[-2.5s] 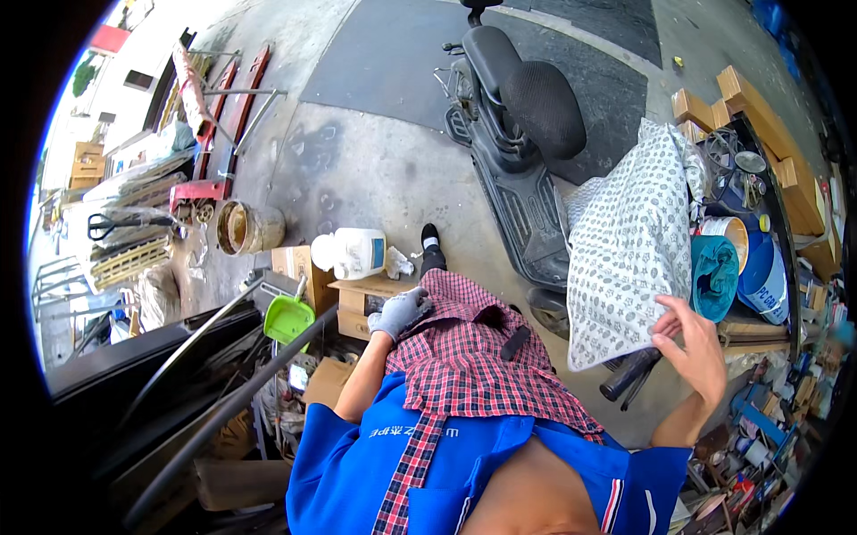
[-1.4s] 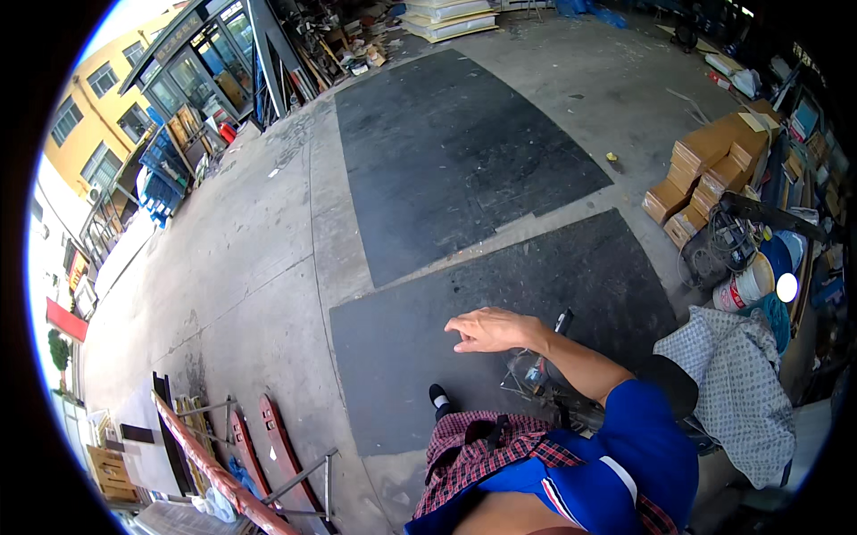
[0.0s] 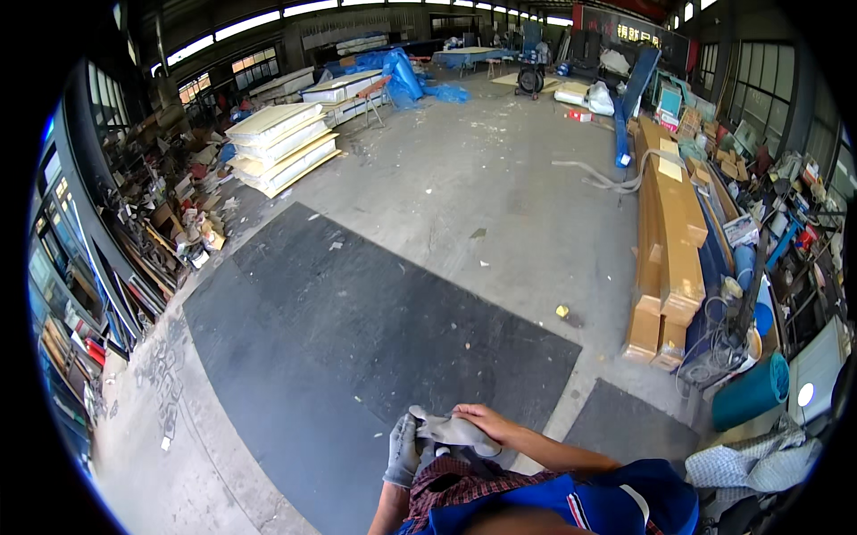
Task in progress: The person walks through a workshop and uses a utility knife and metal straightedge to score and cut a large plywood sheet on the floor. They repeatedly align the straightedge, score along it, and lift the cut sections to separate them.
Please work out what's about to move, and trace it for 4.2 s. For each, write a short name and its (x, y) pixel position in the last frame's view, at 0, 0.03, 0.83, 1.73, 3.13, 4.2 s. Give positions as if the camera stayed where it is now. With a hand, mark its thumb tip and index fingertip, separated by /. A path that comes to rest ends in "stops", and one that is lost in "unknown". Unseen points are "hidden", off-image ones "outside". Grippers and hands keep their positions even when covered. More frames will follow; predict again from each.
gray work glove: (453, 431) (451, 406) (436, 177) (473, 109) (471, 70) (479, 59)
left hand: (410, 413)/(421, 414) (413, 396)/(423, 399) (415, 173)/(418, 173) (456, 111)/(457, 113) (455, 70)/(455, 72) (475, 57)/(476, 58)
right hand: (457, 414)/(450, 417) (457, 390)/(449, 393) (450, 171)/(444, 175) (483, 104)/(482, 106) (472, 69)/(472, 70) (480, 58)/(478, 60)

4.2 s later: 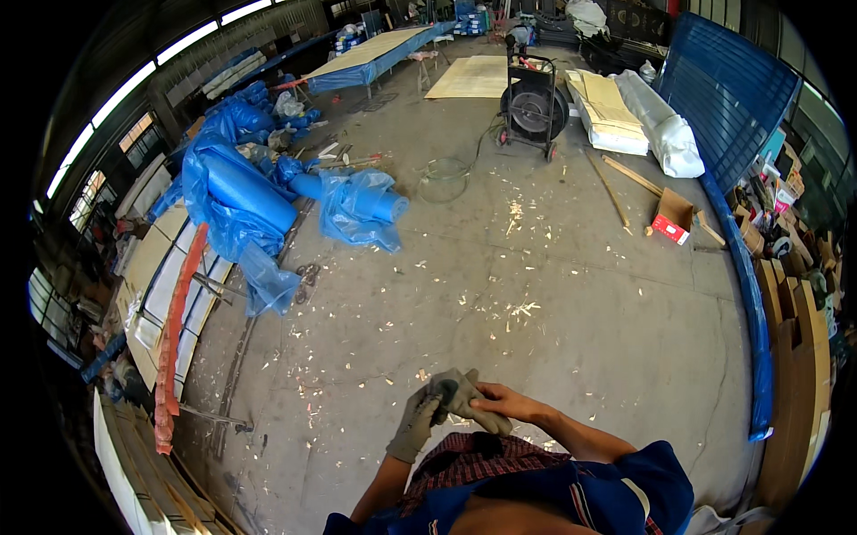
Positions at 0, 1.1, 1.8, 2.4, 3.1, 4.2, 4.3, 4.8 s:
gray work glove: (466, 397) (492, 169) (475, 106) (464, 69) (472, 46) (481, 38) (482, 40) (495, 42)
left hand: (440, 397)/(446, 392) (408, 212)/(408, 217) (440, 109)/(440, 111) (458, 71)/(460, 76) (455, 46)/(457, 46) (477, 40)/(477, 40) (481, 39)/(481, 39) (493, 40)/(493, 40)
right hand: (475, 400)/(464, 397) (491, 170)/(493, 171) (479, 105)/(480, 104) (465, 63)/(462, 64) (476, 45)/(476, 46) (487, 37)/(486, 36) (487, 35)/(487, 34) (492, 44)/(492, 44)

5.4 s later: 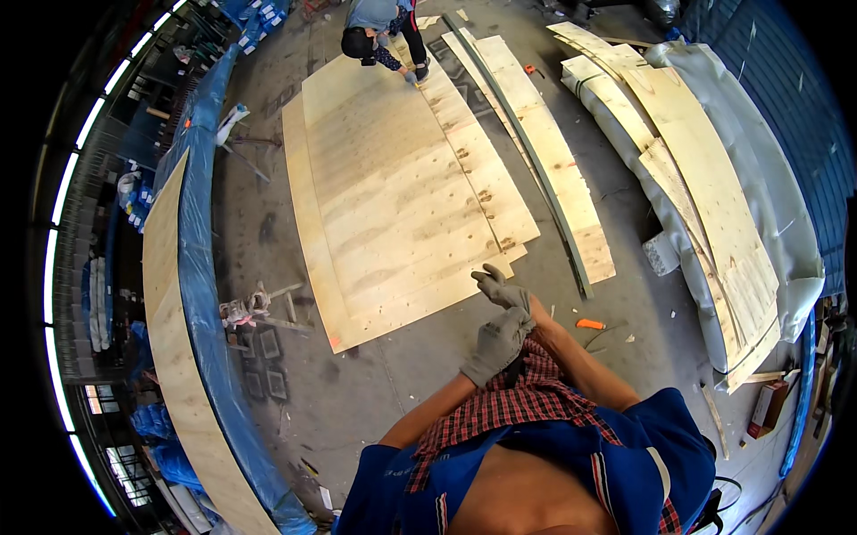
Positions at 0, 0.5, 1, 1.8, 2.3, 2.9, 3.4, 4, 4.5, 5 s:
orange utility knife: (591, 325) (591, 325) (591, 325) (591, 325) (591, 325) (567, 292) (523, 238) (460, 169) (441, 122) (447, 84)
gray work glove: (502, 290) (524, 255) (519, 286) hidden hidden hidden hidden hidden hidden hidden
left hand: (529, 323)/(522, 323) (535, 294)/(530, 296) (549, 317)/(540, 318) (551, 378)/(555, 371) (551, 373)/(561, 367) (545, 365)/(552, 363) (510, 320)/(509, 318) (434, 273)/(434, 277) (437, 268)/(439, 272) (477, 195)/(478, 199)
right hand: (496, 295)/(486, 285) (507, 241)/(503, 224) (499, 275)/(478, 274) (569, 339)/(571, 343) (586, 329)/(587, 339) (569, 295)/(563, 293) (526, 240)/(518, 248) (472, 165)/(470, 176) (448, 118)/(447, 127) (443, 85)/(448, 93)

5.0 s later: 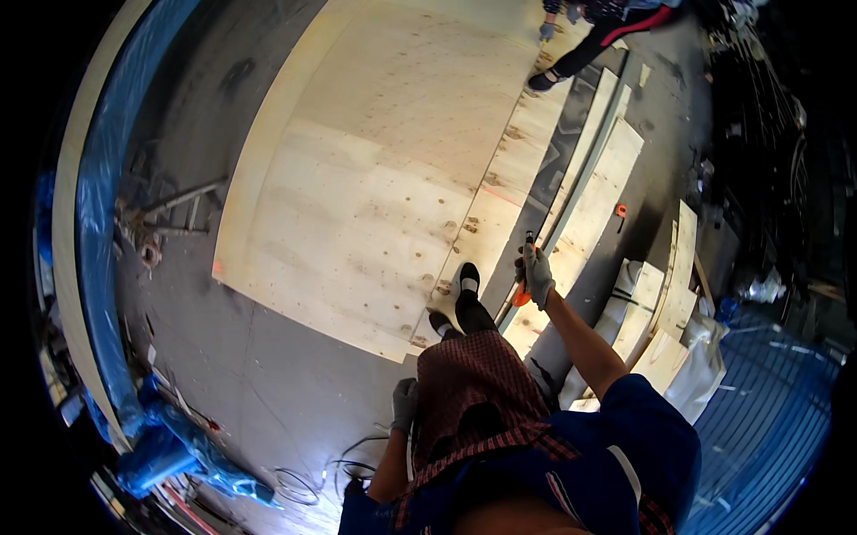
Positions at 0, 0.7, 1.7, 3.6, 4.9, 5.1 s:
orange utility knife: (526, 270) (407, 311) (408, 339) (409, 339) (438, 278) (447, 256)
left hand: (415, 383)/(415, 380) (463, 368)/(464, 364) (432, 335)/(420, 340) (432, 333)/(420, 338) (433, 326)/(415, 339) (434, 326)/(416, 340)
right hand: (525, 245)/(519, 252) (411, 311)/(416, 301) (410, 332)/(408, 325) (410, 333)/(407, 327) (442, 269)/(443, 262) (450, 249)/(452, 241)

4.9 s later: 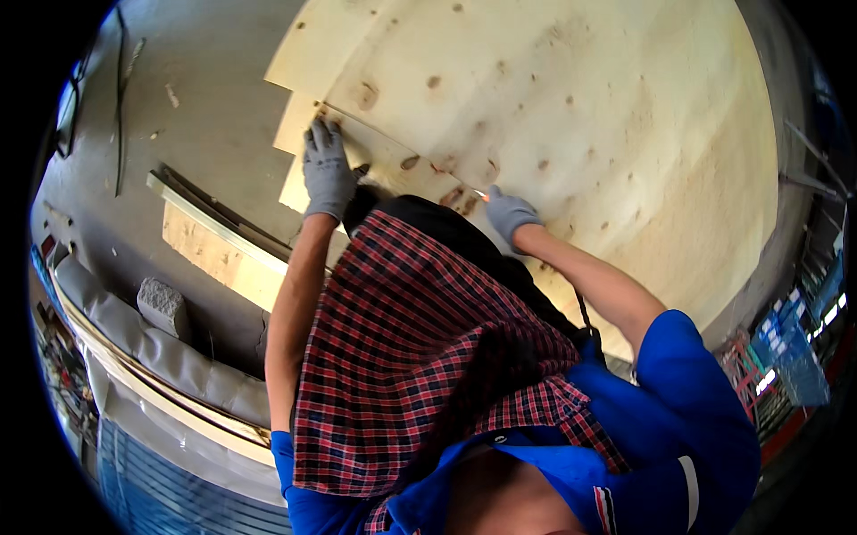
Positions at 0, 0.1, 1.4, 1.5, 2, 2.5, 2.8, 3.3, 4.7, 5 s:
orange utility knife: (485, 197) (526, 225) (353, 119) (344, 112) (346, 109) (402, 143) (404, 142) (401, 140) (537, 233) (538, 237)
left hand: (361, 165)/(331, 122) (359, 167)/(329, 123) (378, 166)/(328, 126) (377, 164)/(327, 124) (381, 162)/(334, 123) (383, 165)/(326, 121) (380, 160)/(324, 119) (374, 160)/(330, 134) (450, 192)/(391, 169) (488, 219)/(448, 189)
right hand: (493, 202)/(502, 203) (531, 226)/(538, 229) (362, 125)/(368, 119) (354, 116)/(361, 110) (351, 112)/(364, 109) (410, 147)/(418, 143) (416, 150)/(423, 147) (410, 146)/(416, 138) (543, 237)/(548, 235) (544, 241)/(549, 239)

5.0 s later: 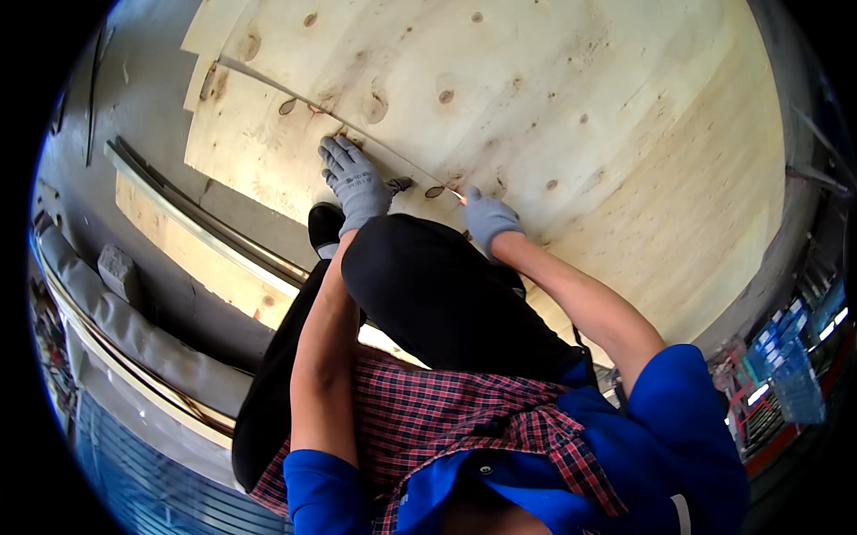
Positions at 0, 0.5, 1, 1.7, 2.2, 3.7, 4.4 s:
orange utility knife: (462, 199) (499, 227) (501, 227) (494, 214) (526, 240) (569, 275) (567, 270)
left hand: (394, 176)/(337, 139) (406, 182)/(337, 137) (406, 181)/(334, 141) (441, 211)/(403, 184) (495, 240)/(443, 204) unknown
right hand: (469, 205)/(479, 204) (504, 235)/(513, 233) (505, 230)/(515, 230) (502, 220)/(509, 216) (534, 247)/(539, 243) (573, 280)/(579, 279) (575, 277)/(578, 271)

